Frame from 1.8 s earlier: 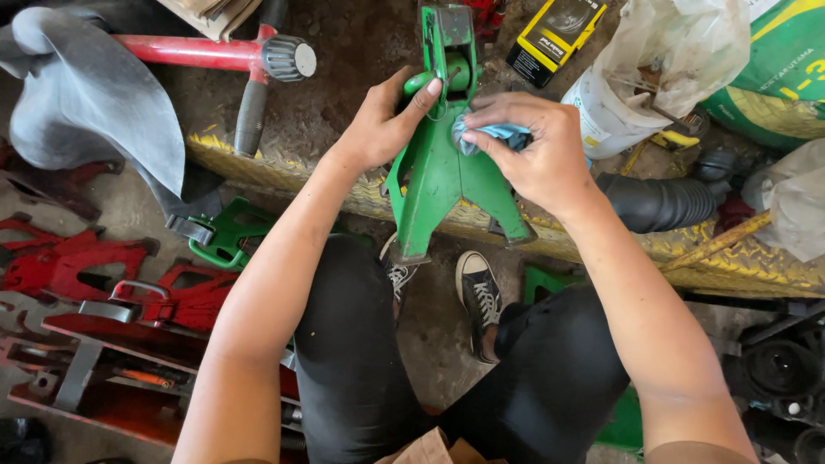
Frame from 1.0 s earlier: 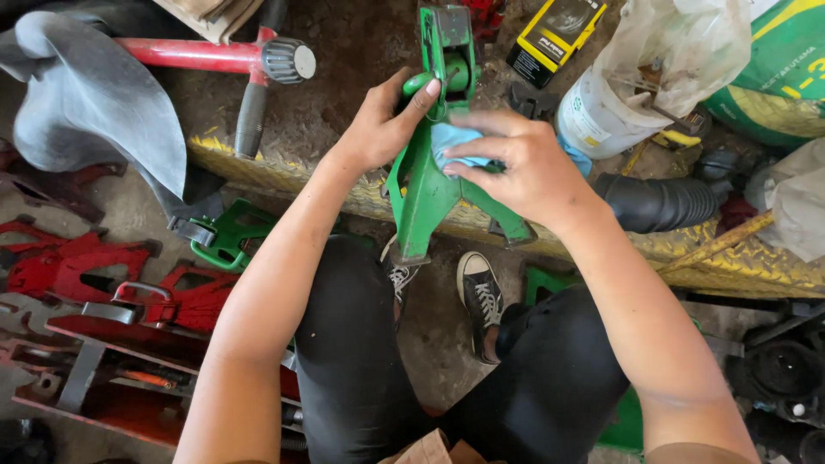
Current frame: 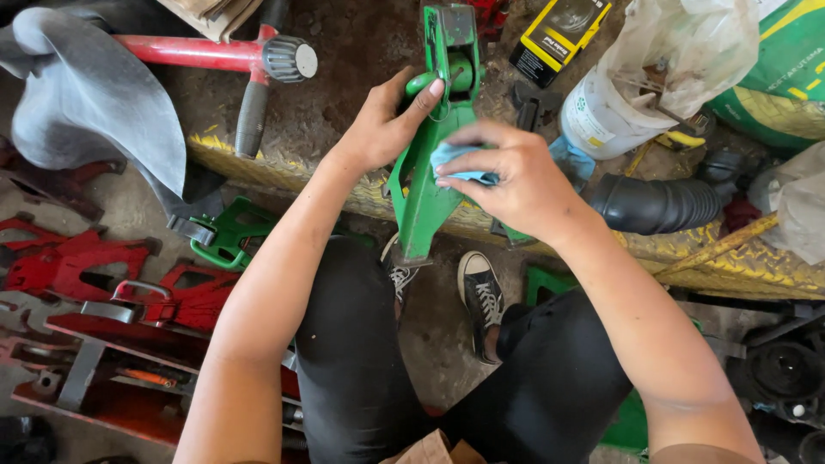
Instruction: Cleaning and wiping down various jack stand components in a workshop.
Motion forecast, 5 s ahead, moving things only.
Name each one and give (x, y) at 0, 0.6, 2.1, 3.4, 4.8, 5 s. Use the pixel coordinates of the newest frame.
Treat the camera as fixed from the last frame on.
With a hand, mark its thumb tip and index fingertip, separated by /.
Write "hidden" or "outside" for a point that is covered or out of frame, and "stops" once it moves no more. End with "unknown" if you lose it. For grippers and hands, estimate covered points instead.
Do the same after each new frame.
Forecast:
blue cleaning rag: (460, 164) (478, 129) (459, 117) (477, 126) (462, 155) (401, 244)
left hand: (439, 89)/(436, 88) (436, 85)/(431, 86) (435, 83)/(429, 85) (463, 141)/(427, 71) (440, 87)/(443, 87) (442, 92)/(444, 85)
right hand: (444, 184)/(437, 172) (467, 124)/(466, 108) (458, 112)/(470, 104) (479, 103)/(491, 124) (450, 143)/(471, 151) (405, 229)/(421, 225)

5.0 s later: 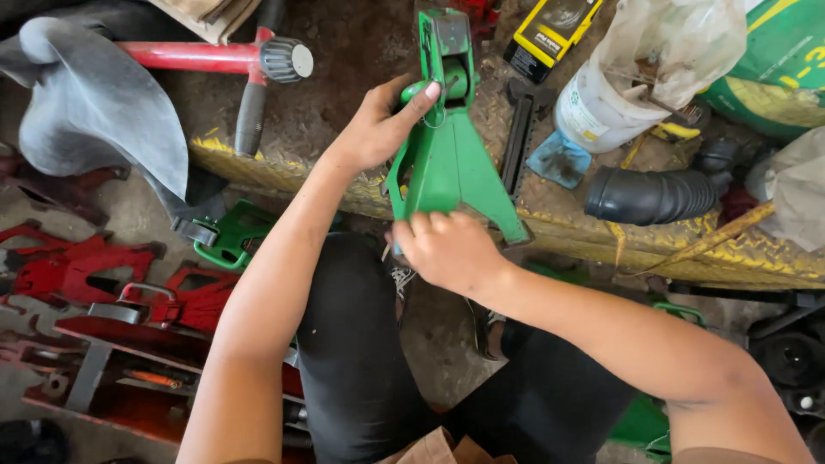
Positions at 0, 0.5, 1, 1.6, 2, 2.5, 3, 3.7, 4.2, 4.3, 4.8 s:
green jack stand base: (447, 142) (449, 145) (450, 145) (440, 122) (445, 128) (442, 138) (440, 122) (455, 113) (440, 114) (442, 113) (453, 112)
blue cleaning rag: (398, 245) (389, 239) (485, 147) (490, 129) (485, 128) (480, 129) (453, 146) (469, 140) (464, 123) (464, 117) (462, 112)
left hand: (435, 93)/(438, 86) (436, 95)/(438, 83) (448, 114)/(437, 103) (447, 78)/(406, 70) (442, 82)/(411, 77) (387, 63)/(397, 98) (328, 62)/(371, 57) (390, 98)/(387, 52) (379, 81)/(382, 53) (377, 80)/(381, 52) (399, 72)/(397, 48)
right hand: (401, 229)/(417, 225) (397, 228)/(407, 222) (475, 131)/(492, 136) (495, 113)/(506, 134) (490, 108)/(487, 127) (490, 101)/(488, 144) (453, 125)/(456, 131) (468, 119)/(470, 125) (462, 104)/(466, 108) (462, 95)/(473, 103) (453, 104)/(466, 107)

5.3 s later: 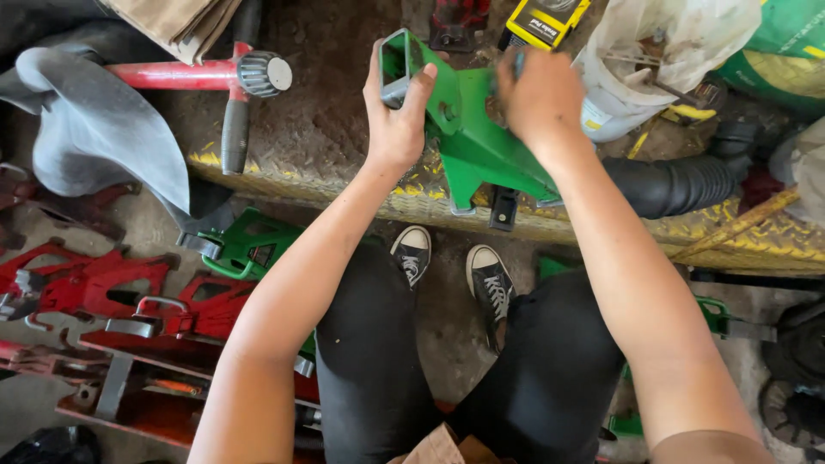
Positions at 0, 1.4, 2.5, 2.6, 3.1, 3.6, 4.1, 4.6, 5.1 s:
blue cleaning rag: (516, 67) (568, 67) (548, 112) (546, 113) (553, 163) (563, 160) (550, 162) (565, 128) (539, 148)
left hand: (431, 70)/(421, 51) (403, 68)/(379, 37) (406, 64)/(380, 36) (402, 66)/(377, 36) (401, 65)/(376, 35) (412, 62)/(404, 47) (402, 68)/(385, 43) (423, 65)/(414, 49) (431, 68)/(423, 59)
right hand: (501, 58)/(514, 70) (563, 56)/(575, 65) (541, 109)/(556, 110) (541, 110)/(562, 114) (547, 167)/(565, 163) (554, 165)/(574, 166) (537, 153)/(555, 159) (552, 116)/(568, 126) (525, 136)/(544, 147)

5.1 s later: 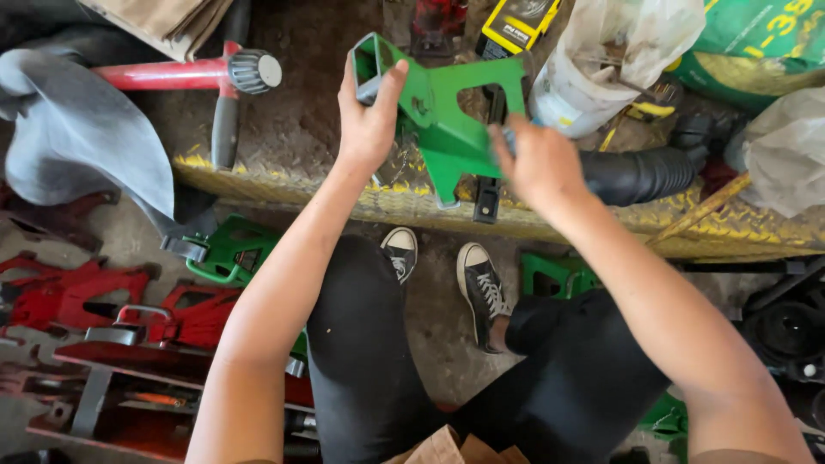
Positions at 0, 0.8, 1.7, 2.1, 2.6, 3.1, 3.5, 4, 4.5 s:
blue cleaning rag: (507, 139) (486, 124) (459, 125) (460, 113) (462, 100) (452, 83) (452, 86) (443, 72) (454, 60)
left hand: (400, 69)/(392, 62) (397, 69)/(390, 66) (398, 73)/(386, 57) (401, 74)/(386, 53) (400, 71)/(397, 62) (405, 75)/(406, 63) (393, 71)/(410, 67) (394, 71)/(408, 66) (407, 69)/(420, 59)
right hand: (493, 129)/(511, 139) (475, 108)/(489, 114) (444, 116)/(460, 111) (445, 103)/(466, 102) (450, 82)/(467, 90) (436, 65)/(448, 75) (434, 72)/(445, 78) (424, 51)/(439, 61) (437, 39)/(454, 54)

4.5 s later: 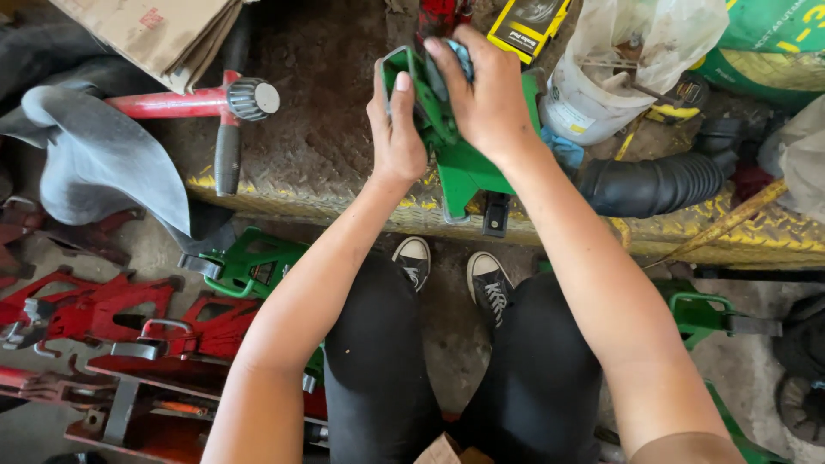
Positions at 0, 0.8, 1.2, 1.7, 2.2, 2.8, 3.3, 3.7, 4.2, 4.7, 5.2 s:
green jack stand base: (452, 121) (478, 127) (460, 113) (452, 112) (449, 115) (443, 113) (444, 123) (426, 156) (422, 154) (428, 142) (425, 155)
blue cleaning rag: (450, 64) (505, 58) (466, 122) (491, 108) (545, 104) (525, 107) (528, 90) (503, 87) (457, 148) (462, 127) (452, 138)
left hand: (402, 76)/(416, 64) (451, 70)/(455, 68) (395, 69)/(414, 69) (425, 88)/(406, 63) (417, 94)/(418, 95) (404, 149)/(395, 86) (426, 186)/(407, 117) (432, 268)/(427, 202) (442, 273)/(424, 186) (449, 263)/(424, 167) (433, 269)/(431, 179)
right hand: (431, 44)/(450, 58) (500, 32)/(509, 26) (450, 103)/(473, 110) (482, 94)/(497, 87) (547, 82)/(555, 95) (535, 77)/(527, 98) (525, 74)/(542, 68) (489, 69)/(515, 63) (433, 150)/(457, 132) (436, 128)/(463, 123) (436, 133)/(451, 135)

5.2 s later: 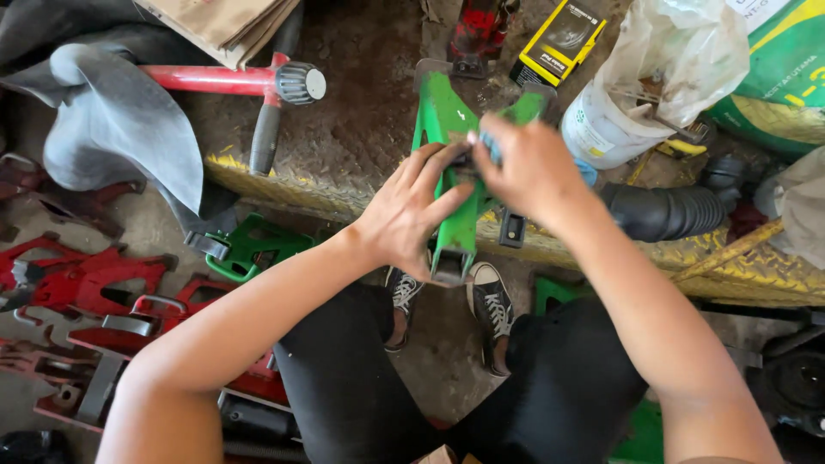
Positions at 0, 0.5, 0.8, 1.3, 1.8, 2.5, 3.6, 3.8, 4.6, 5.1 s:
blue cleaning rag: (487, 148) (547, 89) (489, 167) (475, 214) (483, 230) (473, 217) (448, 172) (480, 123) (470, 128) (464, 106)
left hand: (455, 271)/(470, 183) (446, 275)/(475, 209) (407, 278)/(473, 227) (427, 278)/(469, 220) (431, 283)/(468, 234) (431, 275)/(466, 221) (408, 287)/(477, 220) (415, 288)/(477, 216) (416, 293)/(470, 214) (421, 293)/(467, 208)
right hand: (473, 142)/(486, 146) (540, 70)/(556, 76) (468, 173)/(482, 172) (459, 214)/(468, 192) (468, 214)/(475, 211) (461, 204)/(477, 210) (458, 192)/(452, 160) (461, 125)/(487, 118) (448, 131)/(473, 124) (440, 105)/(465, 96)

